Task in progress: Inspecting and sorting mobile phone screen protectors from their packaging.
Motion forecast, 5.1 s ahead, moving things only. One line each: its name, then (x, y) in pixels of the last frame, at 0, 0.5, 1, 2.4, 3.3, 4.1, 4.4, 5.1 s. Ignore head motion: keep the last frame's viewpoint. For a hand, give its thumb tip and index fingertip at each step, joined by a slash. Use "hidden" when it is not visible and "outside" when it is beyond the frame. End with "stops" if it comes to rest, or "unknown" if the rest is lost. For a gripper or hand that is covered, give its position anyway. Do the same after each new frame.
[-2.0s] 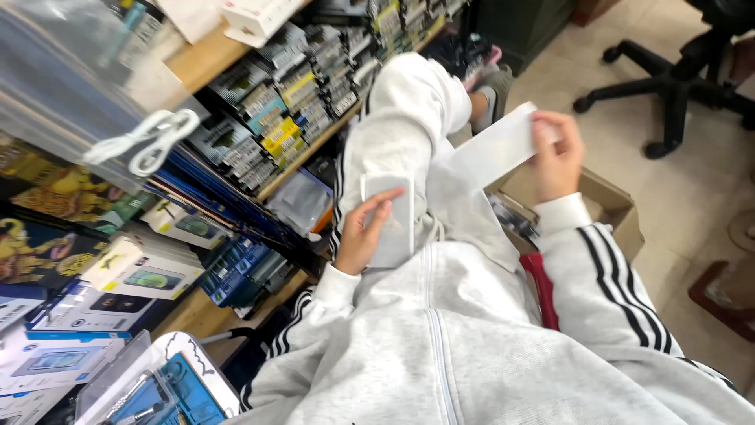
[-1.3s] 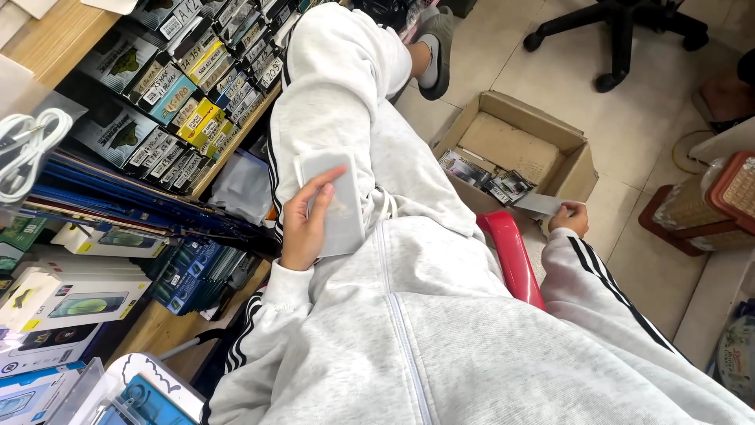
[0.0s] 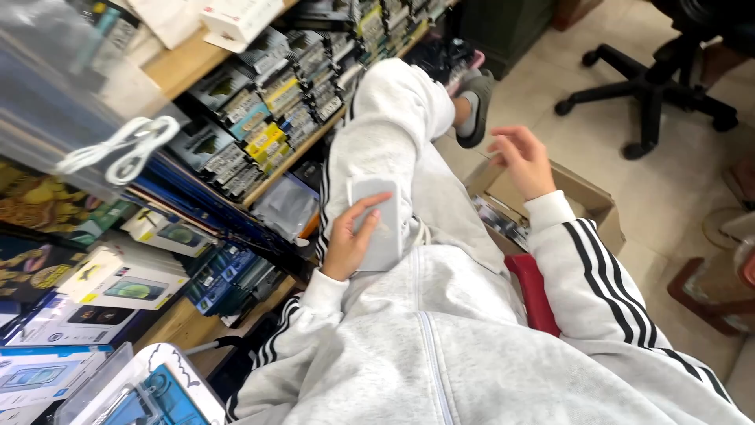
black screen protector with gold logo: hidden hidden (394, 203) (398, 210) (412, 184) (462, 143) (413, 174) (403, 174)
translucent white protector sleeve: (375, 224) (380, 224) (394, 203) (398, 211) (398, 216) (393, 216) (391, 228) (388, 234)
stack of sleeved screen protectors: (374, 221) (374, 218) (369, 211) (373, 221) (368, 203) (362, 198) stops
left hand: (378, 215)/(389, 198) (388, 218)/(390, 194) (386, 216)/(375, 178) (394, 223)/(387, 191) (392, 218)/(396, 213) (384, 214)/(389, 208) (385, 215)/(394, 212) (382, 211)/(389, 218)
right hand: (500, 139)/(494, 130) (397, 185)/(396, 179) (424, 162)/(422, 153) (420, 170)/(415, 172) (425, 159)/(425, 171) (493, 123)/(477, 155) (431, 154)/(429, 170) (401, 188)/(383, 166)

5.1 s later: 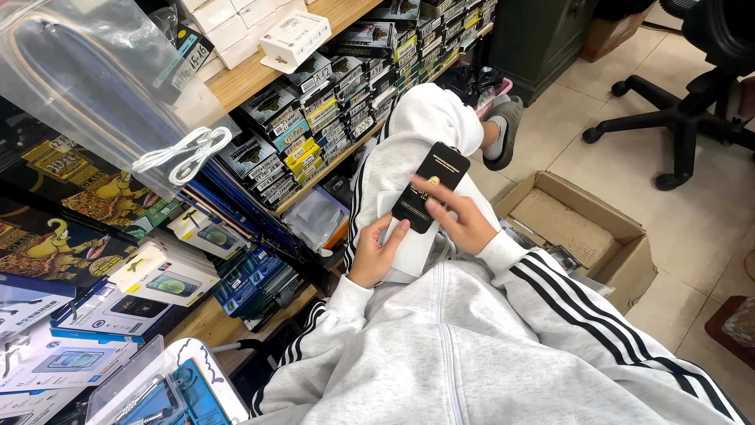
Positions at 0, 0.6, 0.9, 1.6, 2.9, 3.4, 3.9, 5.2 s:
black screen protector with gold logo: (431, 188) (431, 190) (425, 182) (426, 182) (415, 177) (415, 177) (424, 183) (430, 188)
right hand: (428, 201)/(411, 179) (448, 184)/(453, 145) (418, 224)/(401, 202) (448, 185)/(444, 150) (429, 210)/(414, 197) (431, 216)/(418, 216) (445, 187)/(454, 141) (427, 207)/(416, 178)

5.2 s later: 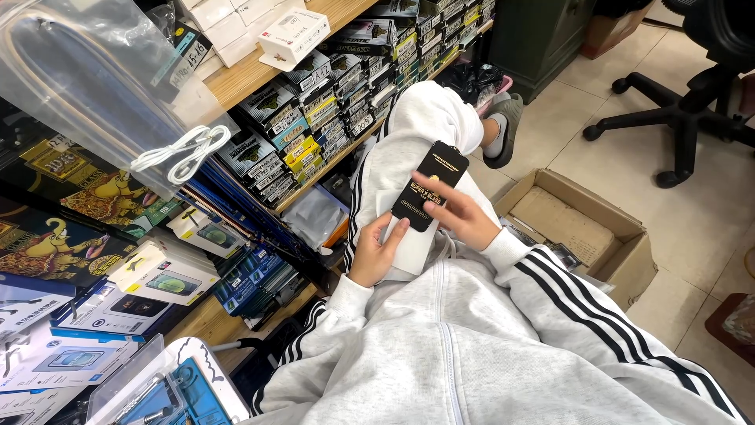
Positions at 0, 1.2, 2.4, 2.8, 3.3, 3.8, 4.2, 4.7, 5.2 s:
black screen protector with gold logo: (429, 187) (430, 185) (427, 184) (425, 183) (425, 183) (419, 178) (416, 176) (417, 178) (423, 183)
left hand: (408, 221)/(415, 229) (406, 221)/(415, 216) (408, 219)/(417, 223) (408, 218)/(409, 234) (406, 219)/(410, 228) (401, 215)/(405, 228) (397, 216)/(406, 215) (400, 214)/(408, 220) (406, 217)/(410, 230)
right hand: (426, 206)/(415, 176) (417, 231)/(401, 213) (426, 205)/(414, 177) (432, 202)/(425, 162) (431, 204)/(422, 169) (430, 208)/(418, 179) (424, 225)/(409, 218) (438, 200)/(421, 191) (439, 191)/(448, 143)

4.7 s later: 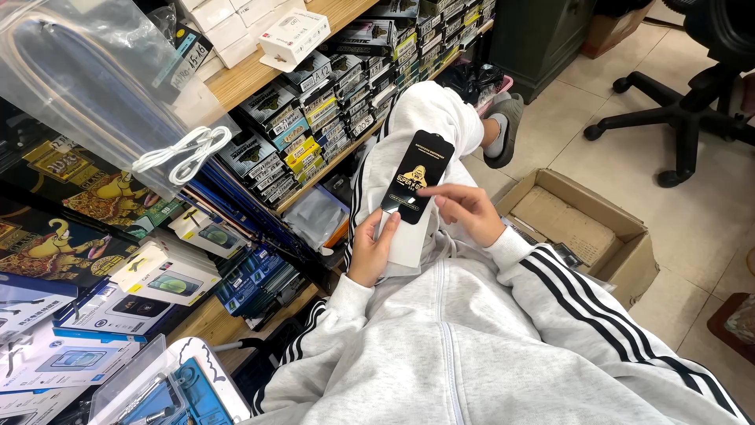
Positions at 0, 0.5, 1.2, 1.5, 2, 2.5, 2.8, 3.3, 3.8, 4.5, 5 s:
black screen protector with gold logo: (418, 177) (423, 182) (429, 185) (430, 187) (433, 186) (430, 187) (426, 182) stops
right hand: (439, 199)/(421, 190) (439, 191)/(448, 142) (436, 198)/(425, 168) (445, 184)/(452, 141) (417, 232)/(399, 214) (446, 186)/(454, 139) (422, 219)/(407, 188) (433, 202)/(425, 163) (432, 204)/(423, 170) (424, 224)/(411, 224) (451, 184)/(448, 147)

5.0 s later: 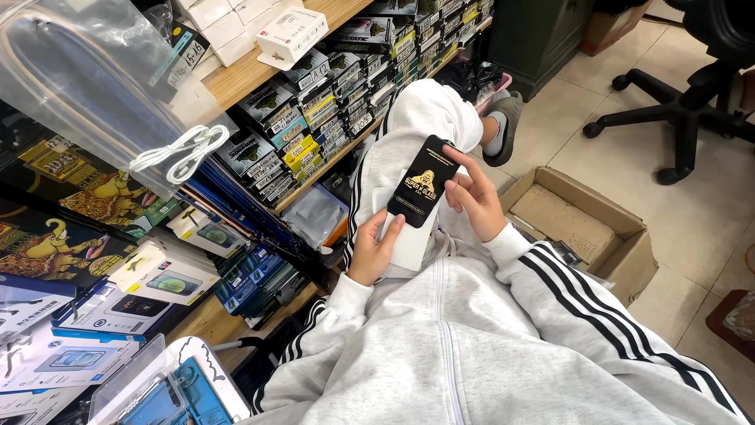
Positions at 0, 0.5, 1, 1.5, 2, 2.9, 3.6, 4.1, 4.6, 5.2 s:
black screen protector with gold logo: (425, 181) (428, 182) (427, 182) (429, 184) (428, 190) (459, 159) (456, 157) (455, 167) (437, 184) (429, 194)
right hand: (450, 182)/(447, 145) (422, 221)/(406, 205) (458, 173)/(476, 130) (437, 191)/(433, 181) (434, 196)/(433, 194) (471, 170)/(466, 169) (470, 170)/(463, 166) (467, 168)/(459, 173) (446, 183)/(445, 166) (443, 185)/(452, 148)

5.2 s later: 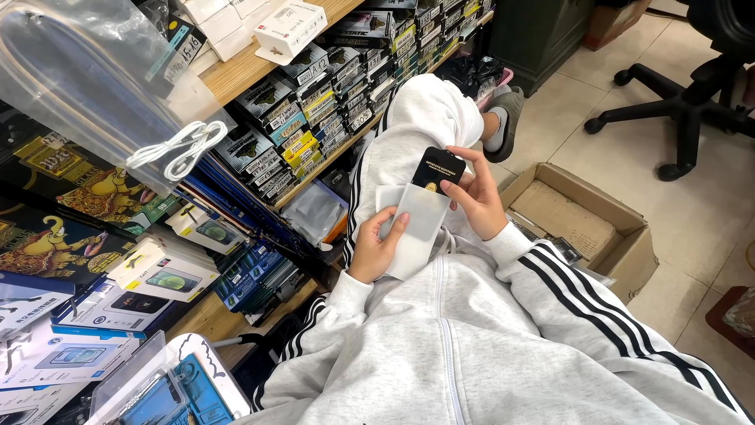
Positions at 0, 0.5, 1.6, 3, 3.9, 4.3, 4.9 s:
black screen protector with gold logo: (429, 191) (420, 209) (412, 230) hidden hidden hidden hidden
translucent white protector sleeve: (414, 231) (414, 231) (412, 231) (596, 272) hidden hidden hidden
stack of sleeved screen protectors: (389, 203) (388, 203) (387, 204) (408, 223) (399, 228) (405, 227) (408, 230)
left hand: (406, 216)/(413, 218) (406, 215)/(413, 217) (404, 217)/(412, 213) (412, 210)/(429, 204) (402, 221)/(417, 208) (410, 221)/(402, 184) (414, 229)/(407, 188)
right hand: (443, 182)/(453, 145) (437, 188)/(437, 165) (427, 201)/(423, 188) (602, 286)/(602, 276) (579, 176)/(579, 167) (423, 190)/(416, 180) (424, 187)/(418, 190)

